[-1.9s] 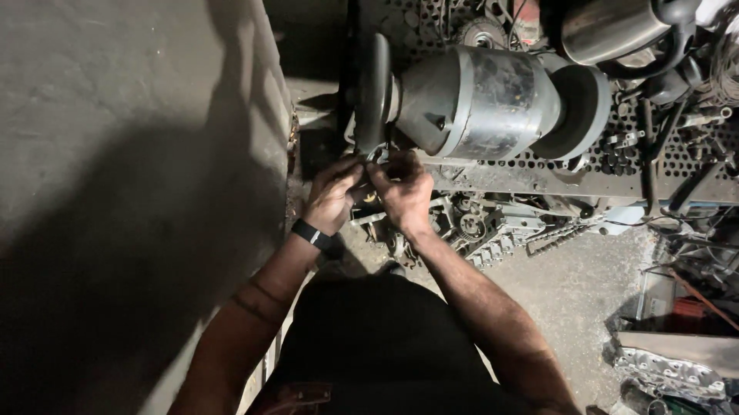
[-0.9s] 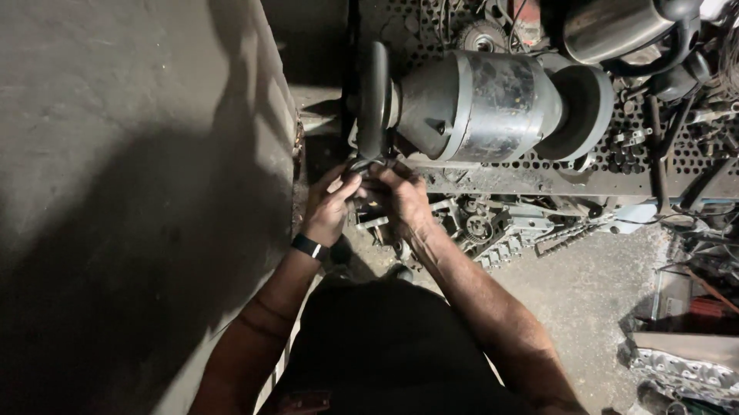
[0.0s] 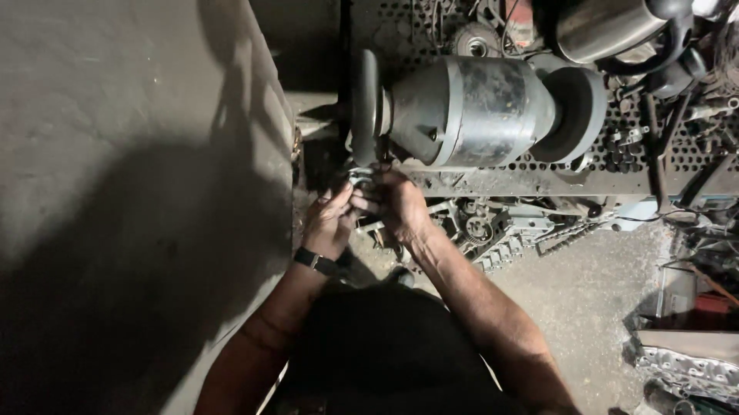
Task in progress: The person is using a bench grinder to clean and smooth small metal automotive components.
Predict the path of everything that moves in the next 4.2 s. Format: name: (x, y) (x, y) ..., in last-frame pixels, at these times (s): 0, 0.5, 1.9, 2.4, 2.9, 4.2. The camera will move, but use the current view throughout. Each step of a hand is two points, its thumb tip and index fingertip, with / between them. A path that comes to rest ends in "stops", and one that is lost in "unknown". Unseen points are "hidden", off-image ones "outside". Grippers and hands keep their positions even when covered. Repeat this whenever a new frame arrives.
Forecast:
small aluminium camshaft bearing cap: (361, 175) (378, 175) (374, 172) (362, 168) (352, 169) (363, 181)
left hand: (352, 183)/(350, 187) (367, 173)/(363, 174) (360, 179)/(353, 169) (348, 177)/(348, 165) (340, 178)/(336, 170) (356, 175)/(351, 170)
right hand: (371, 171)/(368, 171) (388, 182)/(387, 184) (381, 174)/(378, 174) (367, 167)/(364, 167) (353, 172)/(353, 181) (366, 186)/(368, 186)

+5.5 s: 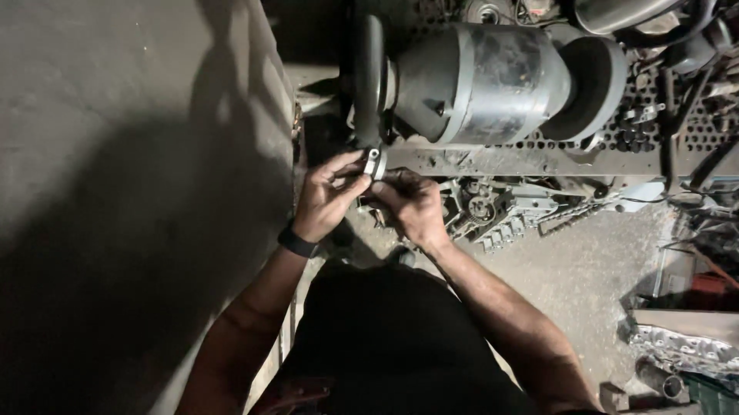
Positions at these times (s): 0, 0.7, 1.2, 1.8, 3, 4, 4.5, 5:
small aluminium camshaft bearing cap: (374, 164) (370, 164) (353, 160) (361, 160) (350, 148) (364, 169) (377, 156) (343, 150)
left hand: (368, 179)/(361, 152) (356, 169)/(351, 160) (349, 143)/(342, 154) (355, 160)/(345, 152) (346, 173)/(340, 148) (341, 173)/(338, 161) (363, 161)/(367, 154) (328, 152)/(326, 143)
right hand: (370, 190)/(374, 185) (367, 172)/(369, 177) (355, 154)/(355, 166) (367, 173)/(372, 177) (363, 156)/(364, 154) (370, 180)/(377, 163) (388, 161)/(390, 160) (352, 150)/(359, 145)

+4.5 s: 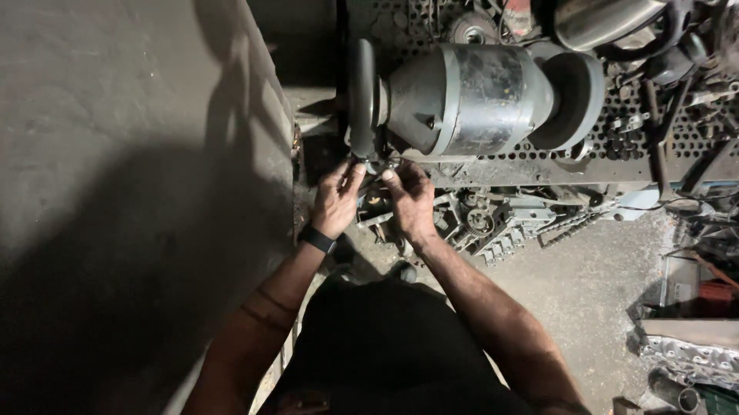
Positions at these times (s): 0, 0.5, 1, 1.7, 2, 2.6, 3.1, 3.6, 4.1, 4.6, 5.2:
small aluminium camshaft bearing cap: (375, 166) (342, 161) (359, 172) (585, 136) (578, 150) stops
small aluminium camshaft bearing cap: hidden hidden hidden hidden (618, 115) (516, 207) (383, 165) (348, 159) (360, 161) (360, 162) (347, 160)
left hand: (362, 171)/(366, 165) (328, 164)/(326, 156) (336, 183)/(332, 174) (549, 222)/(540, 188) (525, 223)/(511, 200) (506, 207)/(506, 191) (371, 167)/(367, 159) (337, 160)/(334, 155) (351, 160)/(348, 156) (352, 163)/(349, 158) (331, 156)/(332, 154)
right hand: (386, 170)/(389, 170) (351, 161)/(358, 157) (360, 176)/(363, 171) (562, 137)/(562, 131) (621, 116)/(613, 118) (534, 211)/(520, 204) (396, 171)/(393, 171) (356, 161)/(355, 162) (369, 163)/(366, 165) (371, 167)/(365, 178) (353, 164)/(351, 170)

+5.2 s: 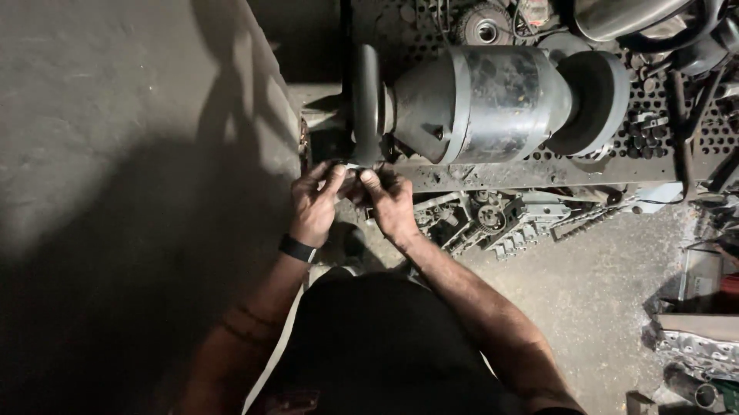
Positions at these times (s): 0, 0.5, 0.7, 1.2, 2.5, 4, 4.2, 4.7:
small aluminium camshaft bearing cap: (354, 168) (357, 169) (356, 173) (365, 178) (373, 173) stops
left hand: (339, 166)/(339, 162) (339, 178)/(340, 171) (339, 175)/(342, 171) (368, 191)/(368, 190) (366, 195)/(368, 171) (362, 173)/(359, 166) (355, 177)/(352, 177) (361, 174)/(360, 164)
right hand: (361, 173)/(360, 179) (363, 173)/(363, 182) (364, 174)/(363, 178) (372, 174)/(370, 185) (378, 192)/(384, 186) (376, 187)/(386, 179) (376, 182)/(384, 176) (375, 181)/(387, 171)

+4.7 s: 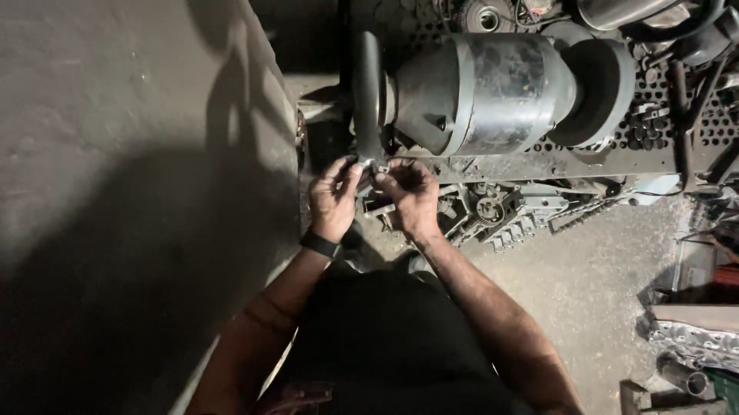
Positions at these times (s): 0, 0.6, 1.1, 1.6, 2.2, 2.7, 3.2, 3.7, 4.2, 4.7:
small aluminium camshaft bearing cap: (371, 166) (352, 162) (377, 166) (387, 196) (627, 142) (605, 135) (605, 135) (605, 135) hidden hidden
small aluminium camshaft bearing cap: hidden hidden hidden hidden hidden (639, 102) (499, 213) (394, 187) (370, 169) (354, 159)
left hand: (360, 168)/(359, 159) (336, 170)/(336, 161) (362, 162)/(357, 157) (379, 181)/(359, 174) (515, 219)/(519, 197) (479, 223)/(477, 204) (490, 227)/(480, 206) (385, 191)/(378, 181) (360, 171)/(356, 163) (343, 158)/(339, 155)
right hand: (374, 176)/(386, 166) (360, 165)/(362, 165) (379, 170)/(385, 163) (406, 209)/(417, 196) (628, 148)/(635, 147) (631, 107)/(628, 115) (506, 222)/(516, 217) (399, 200)/(407, 181) (373, 180)/(381, 173) (361, 164)/(363, 163)

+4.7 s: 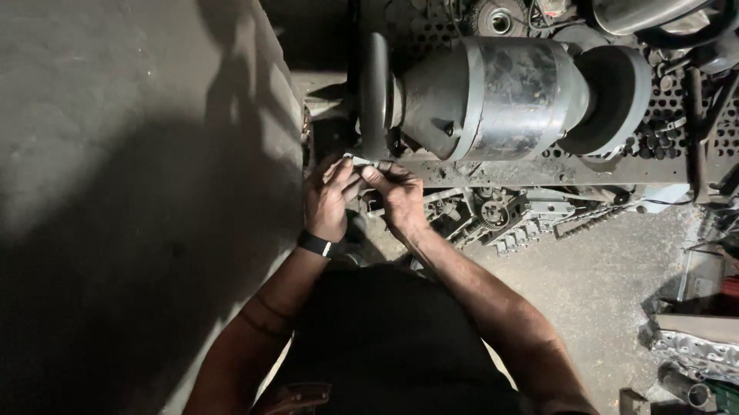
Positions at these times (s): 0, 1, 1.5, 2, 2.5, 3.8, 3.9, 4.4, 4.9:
left hand: (348, 159)/(344, 156) (367, 196)/(356, 171) (356, 166)/(354, 158) (344, 161)/(342, 159) (337, 223)/(327, 220) (361, 218)/(356, 218) (361, 218)/(358, 214) (360, 226)/(355, 218) (352, 232)/(352, 228)
right hand: (366, 165)/(368, 165) (372, 174)/(370, 169) (375, 181)/(381, 174) (370, 168)/(370, 169) (370, 232)/(376, 238) (363, 213)/(361, 198) (367, 213)/(365, 201) (368, 207)/(370, 207) (367, 209)/(368, 210)

